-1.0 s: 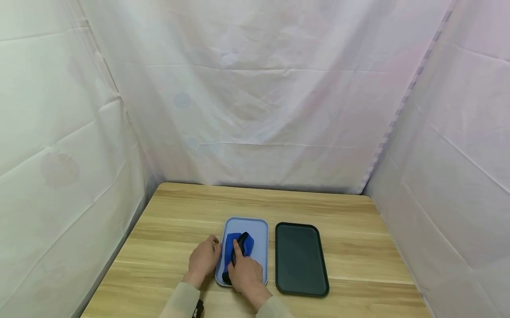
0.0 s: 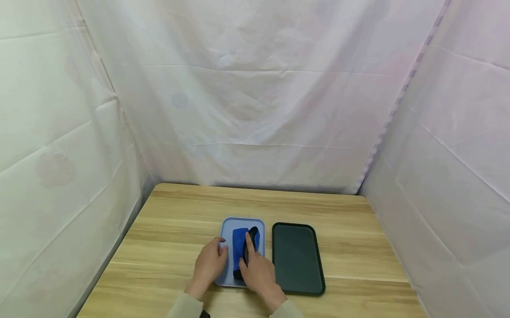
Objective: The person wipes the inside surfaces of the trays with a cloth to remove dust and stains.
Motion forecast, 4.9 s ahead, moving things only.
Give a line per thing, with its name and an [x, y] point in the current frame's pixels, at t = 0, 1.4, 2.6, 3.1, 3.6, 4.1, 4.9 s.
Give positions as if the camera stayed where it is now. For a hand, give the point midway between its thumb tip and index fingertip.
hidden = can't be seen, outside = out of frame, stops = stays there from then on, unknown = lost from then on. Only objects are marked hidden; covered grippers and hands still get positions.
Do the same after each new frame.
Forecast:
blue cloth with black trim: [244, 248] [278, 250] [296, 243] stops
left hand: [226, 246] [264, 255] [279, 263] [279, 267] [278, 268] stops
right hand: [242, 248] [281, 244] [300, 240] stops

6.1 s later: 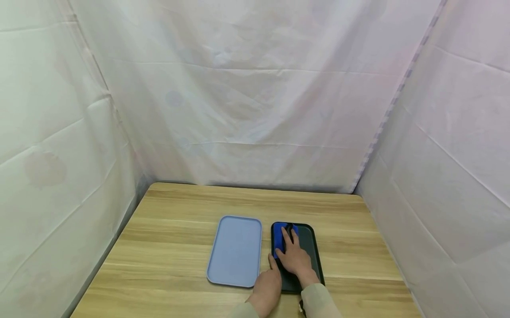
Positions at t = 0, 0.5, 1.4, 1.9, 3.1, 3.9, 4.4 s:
blue cloth with black trim: [283, 240] [283, 242] [284, 250] [284, 252] [288, 256] [297, 260] [301, 262]
right hand: [279, 240] [279, 242] [280, 251] [281, 255] [286, 260] [296, 262] [302, 263]

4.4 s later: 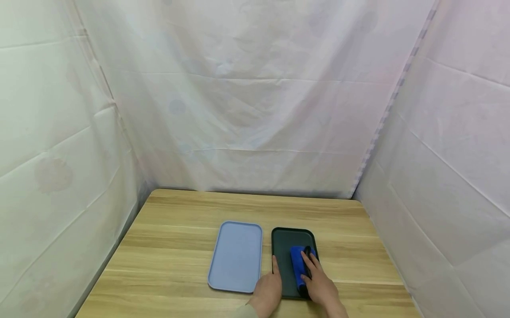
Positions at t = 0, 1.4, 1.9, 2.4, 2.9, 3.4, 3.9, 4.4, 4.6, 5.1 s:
blue cloth with black trim: [301, 266] [301, 263] [301, 257] [300, 252] [299, 246] [298, 245] [292, 245] [285, 244] stops
right hand: [302, 267] [302, 263] [302, 256] [301, 250] [299, 246] [295, 245] [288, 244] [282, 244] stops

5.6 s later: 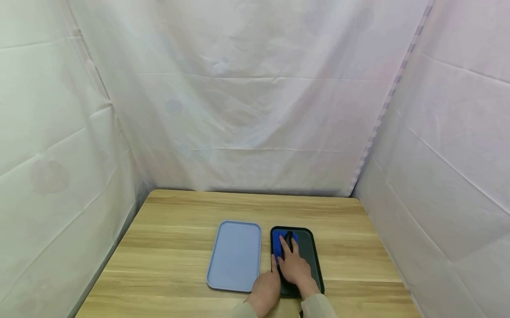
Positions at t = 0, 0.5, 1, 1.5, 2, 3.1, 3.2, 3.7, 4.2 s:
blue cloth with black trim: [283, 248] [284, 253] [284, 257] [285, 260] [287, 261] [297, 264] stops
right hand: [279, 249] [279, 256] [280, 260] [281, 264] [282, 264] [295, 266] stops

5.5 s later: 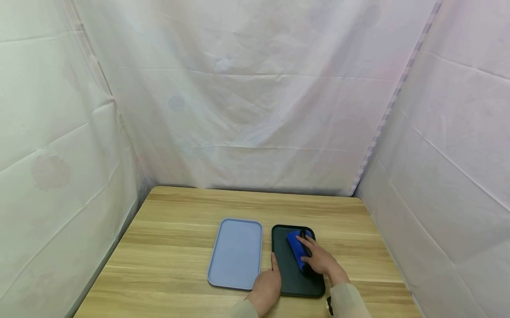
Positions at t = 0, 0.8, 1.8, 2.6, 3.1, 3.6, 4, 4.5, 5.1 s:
blue cloth with black trim: [300, 249] [298, 244] [289, 243] [285, 244] [285, 247] [286, 250] [285, 253] [285, 258] [287, 260]
right hand: [300, 248] [296, 244] [284, 244] [281, 245] [281, 249] [281, 252] [281, 256] [281, 260] [282, 263]

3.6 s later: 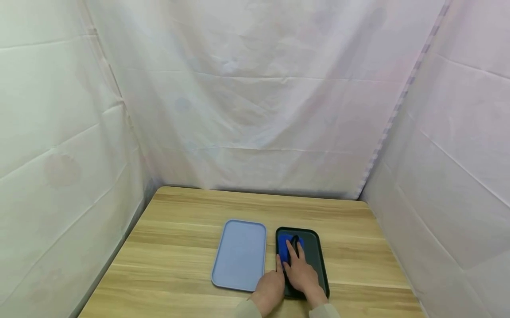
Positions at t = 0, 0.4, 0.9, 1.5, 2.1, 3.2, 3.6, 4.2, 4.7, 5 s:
blue cloth with black trim: [289, 252] [289, 256] [289, 260] [290, 262] [293, 265] [305, 266] [306, 266] [305, 261] [305, 255] [304, 251]
right hand: [285, 254] [285, 258] [285, 262] [285, 265] [292, 269] [303, 268] [303, 267] [301, 261] [300, 254] [300, 249]

